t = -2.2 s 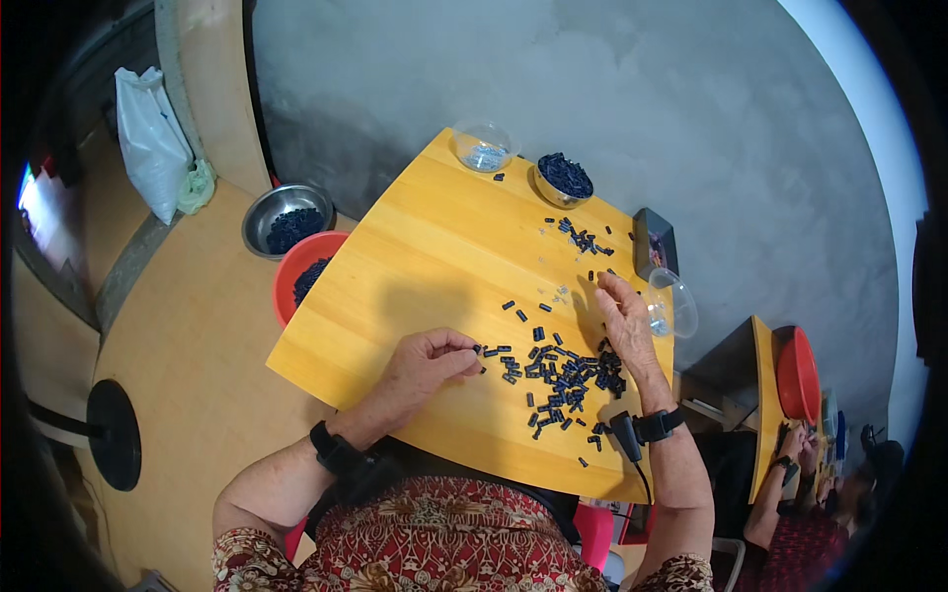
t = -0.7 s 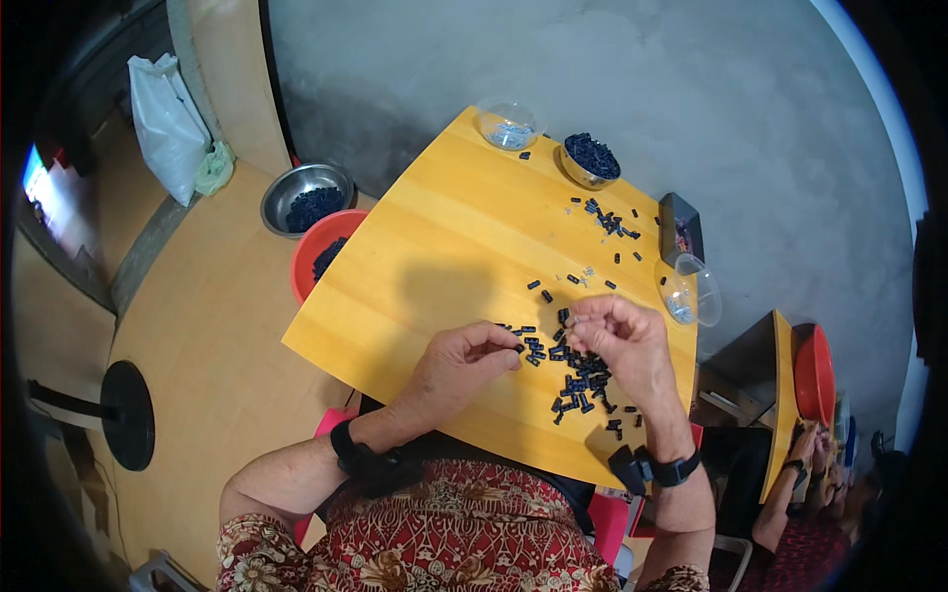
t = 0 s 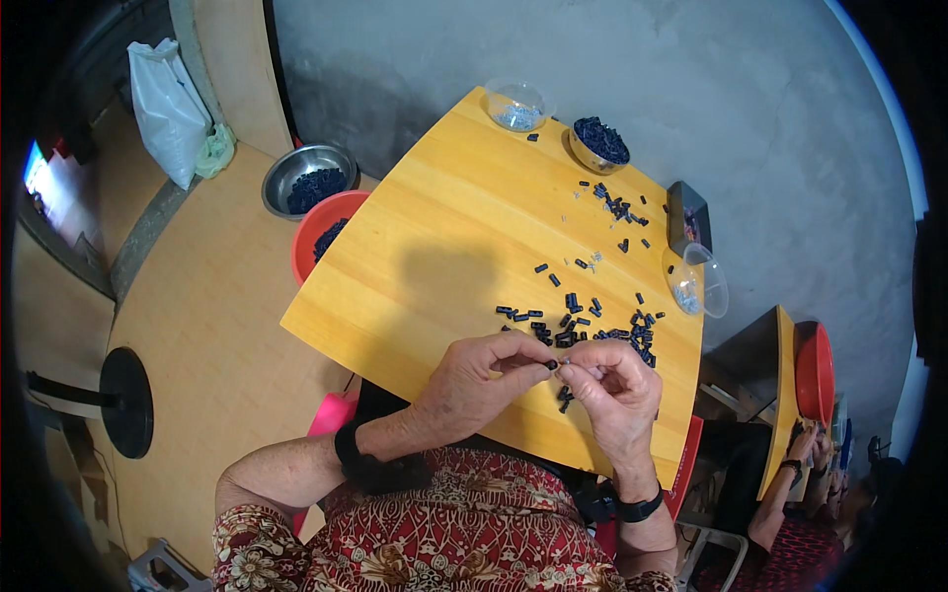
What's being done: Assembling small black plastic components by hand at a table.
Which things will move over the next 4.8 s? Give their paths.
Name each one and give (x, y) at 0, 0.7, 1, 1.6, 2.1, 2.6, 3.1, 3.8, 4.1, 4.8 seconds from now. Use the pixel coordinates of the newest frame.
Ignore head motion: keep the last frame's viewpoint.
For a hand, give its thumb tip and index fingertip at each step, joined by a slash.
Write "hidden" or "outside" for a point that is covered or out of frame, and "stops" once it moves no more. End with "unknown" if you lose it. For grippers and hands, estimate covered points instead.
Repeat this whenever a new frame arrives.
small black plastic housing: (551, 364) (549, 367) (547, 370) (544, 361) (530, 366) (531, 358) (528, 359) (550, 379) (567, 394) (571, 395)
small black plastic clip piece: (655, 412) (655, 412) (655, 412) (655, 412) (655, 412) (655, 412) (642, 412) (625, 412) (605, 393) (592, 390)
left hand: (542, 373)/(550, 361) (538, 373)/(545, 361) (531, 375)/(539, 361) (534, 370)/(538, 362) (525, 371)/(533, 365) (525, 363)/(529, 357) (521, 366)/(526, 360) (545, 386)/(548, 378) (557, 400)/(563, 389) (561, 407)/(566, 395)
right hand: (568, 371)/(573, 360) (565, 381)/(568, 372) (562, 380)/(563, 373) (556, 377)/(562, 365) (540, 386)/(546, 368) (663, 426)/(671, 405) (648, 401)/(658, 390) (627, 420)/(630, 415) (606, 401)/(609, 386) (599, 394)/(601, 388)

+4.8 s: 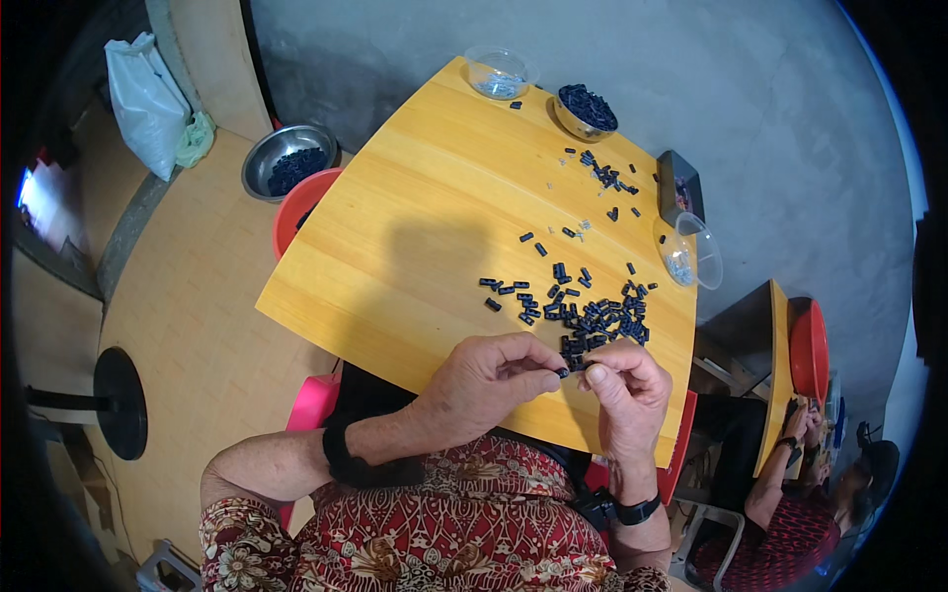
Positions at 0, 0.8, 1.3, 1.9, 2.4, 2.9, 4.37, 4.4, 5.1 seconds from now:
small black plastic housing: (561, 371) (558, 371) (556, 376) (559, 366) (556, 366) (548, 374) (548, 353) (548, 354) (461, 227)
small black plastic clip piece: (584, 366) (569, 368) (563, 371) (563, 366) (558, 365) hidden (551, 355) (551, 356) (456, 226)
left hand: (551, 384)/(556, 371) (549, 379)/(551, 367) (547, 383)/(546, 373) (547, 375)/(554, 366) (545, 371)/(552, 374) (537, 377)/(535, 385) (540, 356)/(549, 361) (540, 356)/(549, 361) (456, 237)/(471, 232)
right hand: (591, 370)/(593, 364) (573, 378)/(580, 369) (563, 378)/(574, 367) (542, 383)/(569, 351) (540, 379)/(564, 354) (541, 382)/(554, 366) (531, 375)/(552, 350) (531, 375)/(552, 350) (547, 367)/(554, 353)

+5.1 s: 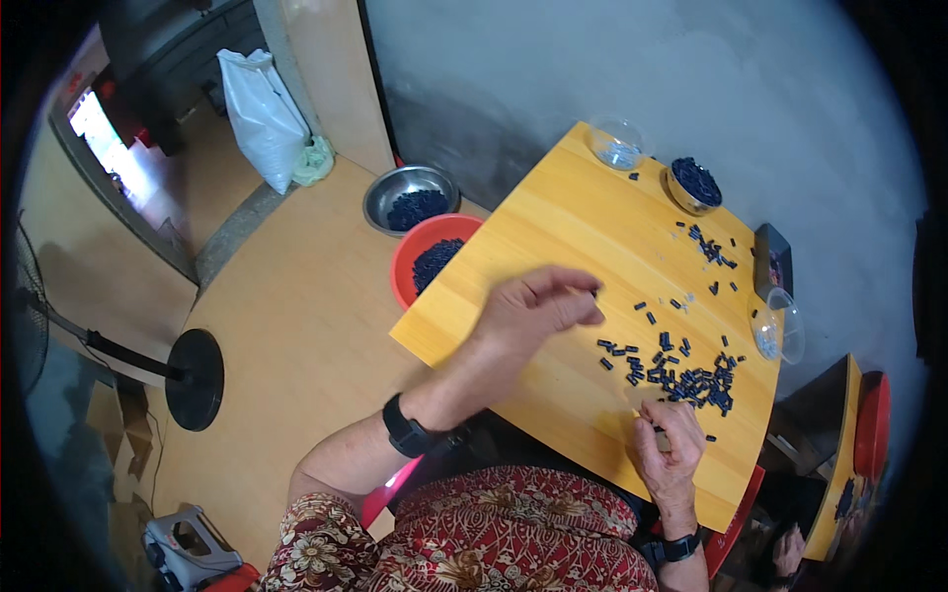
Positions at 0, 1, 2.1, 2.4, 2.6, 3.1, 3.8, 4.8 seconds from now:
small black plastic housing: hidden hidden (665, 415) (658, 411) (647, 410) (643, 392) (636, 368) (650, 388)
left hand: (590, 302)/(600, 298) (633, 335)/(640, 330) (654, 420)/(658, 416) (652, 412)/(655, 407) (644, 409)/(647, 407) (641, 402)/(645, 399) (630, 369)/(634, 369) (641, 396)/(648, 388)
right hand: (641, 423)/(650, 411) (747, 419)/(753, 411) (666, 428)/(680, 414) (652, 422)/(668, 407) (644, 422)/(660, 407) (646, 412)/(658, 396) (661, 297)/(664, 295) (665, 397)/(669, 391)

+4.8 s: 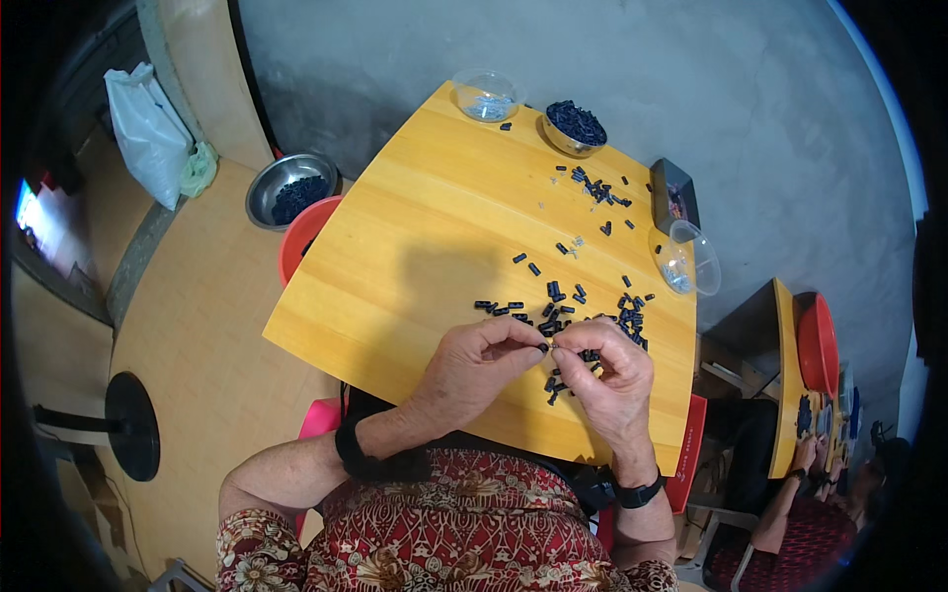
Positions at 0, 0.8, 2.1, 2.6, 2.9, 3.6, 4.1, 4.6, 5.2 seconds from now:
right hand: (562, 355)/(564, 347) (558, 354)/(560, 343) (546, 352)/(550, 344) (551, 352)/(553, 350) (544, 352)/(549, 340) (545, 357)/(549, 351) (532, 359)/(540, 334) stops

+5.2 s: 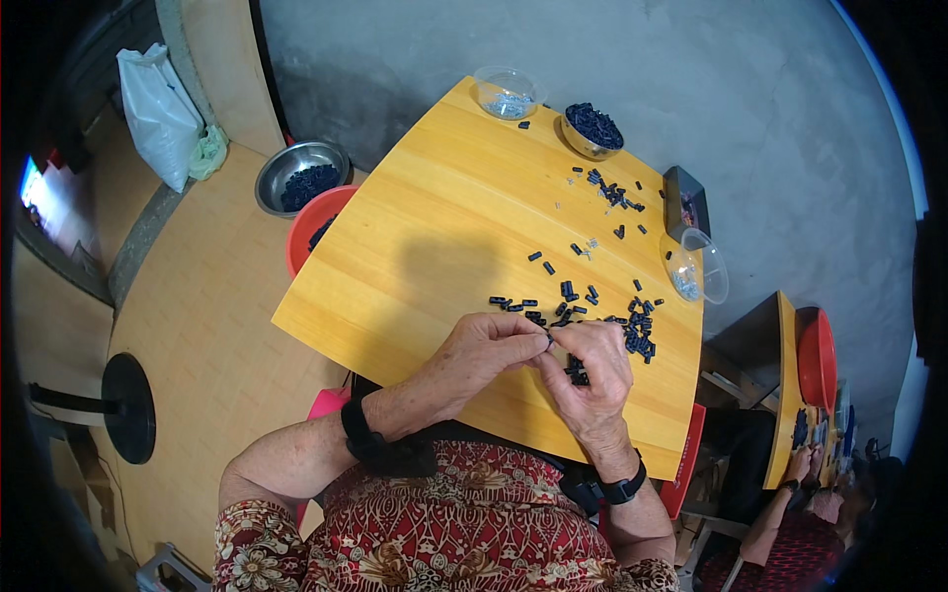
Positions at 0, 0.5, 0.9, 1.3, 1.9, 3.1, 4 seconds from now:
left hand: (541, 340)/(549, 347) (551, 345)/(560, 350) (551, 352)/(555, 356) (539, 349)/(545, 352) (527, 334)/(533, 331) (545, 343)/(550, 335) (547, 347)/(554, 336)
right hand: (546, 354)/(559, 333) (549, 357)/(572, 337) (549, 360)/(569, 342) (545, 360)/(557, 343) (647, 370)/(649, 365) (565, 353)/(570, 347) (569, 350)/(574, 340)

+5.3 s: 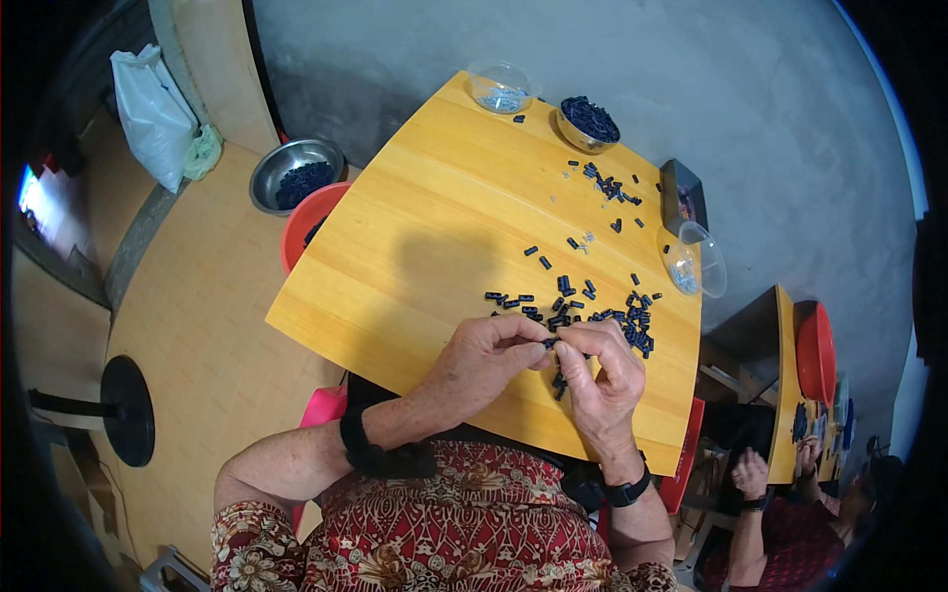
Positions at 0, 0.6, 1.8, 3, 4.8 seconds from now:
right hand: (560, 347)/(568, 339) (540, 353)/(563, 321) (551, 355)/(560, 333) (557, 348)/(561, 343) (540, 353)/(553, 334)

